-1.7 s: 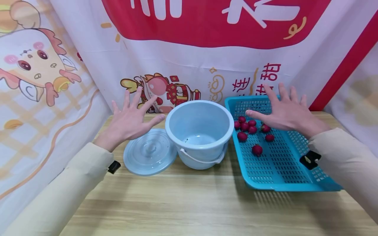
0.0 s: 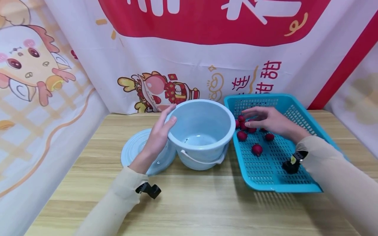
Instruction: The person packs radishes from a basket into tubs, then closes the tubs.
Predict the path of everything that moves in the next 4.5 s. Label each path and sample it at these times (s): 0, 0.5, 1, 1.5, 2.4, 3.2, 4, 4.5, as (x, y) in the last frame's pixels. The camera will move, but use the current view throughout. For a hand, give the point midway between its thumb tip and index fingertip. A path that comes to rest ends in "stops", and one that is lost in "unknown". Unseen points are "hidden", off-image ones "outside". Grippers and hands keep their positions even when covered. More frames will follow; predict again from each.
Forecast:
red radish: (242, 136) (242, 136) (243, 137) (243, 136) (244, 129) (243, 105) (218, 110) (203, 115)
right hand: (240, 117) (238, 128) (238, 132) (237, 134) (237, 128) (241, 103) (216, 109) (200, 116)

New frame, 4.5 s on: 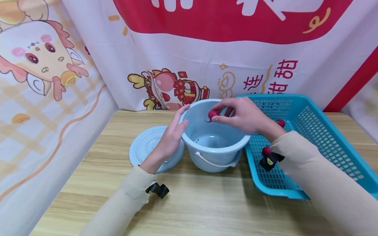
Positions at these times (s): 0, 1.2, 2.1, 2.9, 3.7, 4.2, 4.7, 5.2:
red radish: (213, 115) (213, 124) (228, 144) stops
right hand: (209, 116) (209, 124) (216, 113) (245, 103) (246, 117) (245, 121) stops

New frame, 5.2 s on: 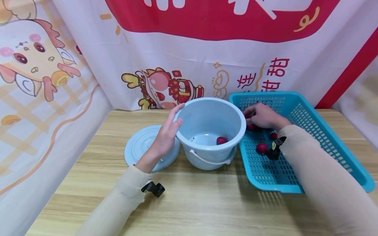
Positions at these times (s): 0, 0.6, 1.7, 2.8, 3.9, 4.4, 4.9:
red radish: (248, 115) (241, 98) (220, 104) (213, 117) (212, 121) (212, 122) (201, 139)
right hand: (238, 119) (235, 97) (215, 103) (209, 118) (208, 123) stops

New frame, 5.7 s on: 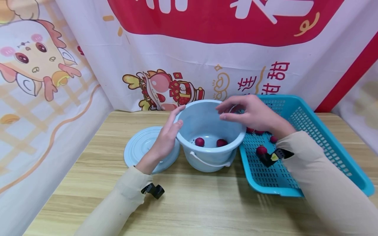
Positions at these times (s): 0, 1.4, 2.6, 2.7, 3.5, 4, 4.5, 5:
red radish: (261, 151) (261, 151) (262, 153) (262, 153) (256, 129) (249, 103) (225, 108) (218, 116)
right hand: (217, 114) (261, 125) (256, 149) (255, 150) (252, 126) (246, 101) (222, 106) (215, 114)

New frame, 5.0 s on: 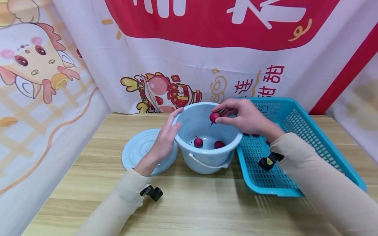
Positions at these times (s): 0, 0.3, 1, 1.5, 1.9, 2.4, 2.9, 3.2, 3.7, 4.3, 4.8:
red radish: (214, 117) (214, 119) (211, 125) (210, 128) hidden hidden hidden hidden hidden hidden hidden
right hand: (212, 116) (211, 118) (208, 125) (208, 128) unknown

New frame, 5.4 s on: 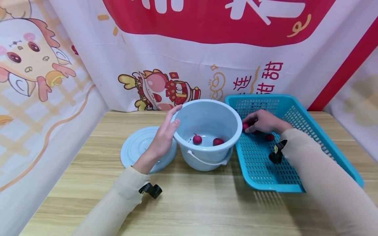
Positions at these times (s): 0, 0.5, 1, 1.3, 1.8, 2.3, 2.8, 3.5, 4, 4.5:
red radish: (246, 127) (247, 122) (241, 106) (238, 101) (228, 101) (223, 108) (219, 113) (212, 120) (213, 122) (213, 124)
right hand: (240, 127) (241, 121) (236, 105) (233, 99) (226, 99) (220, 105) (216, 113) (209, 121) stops

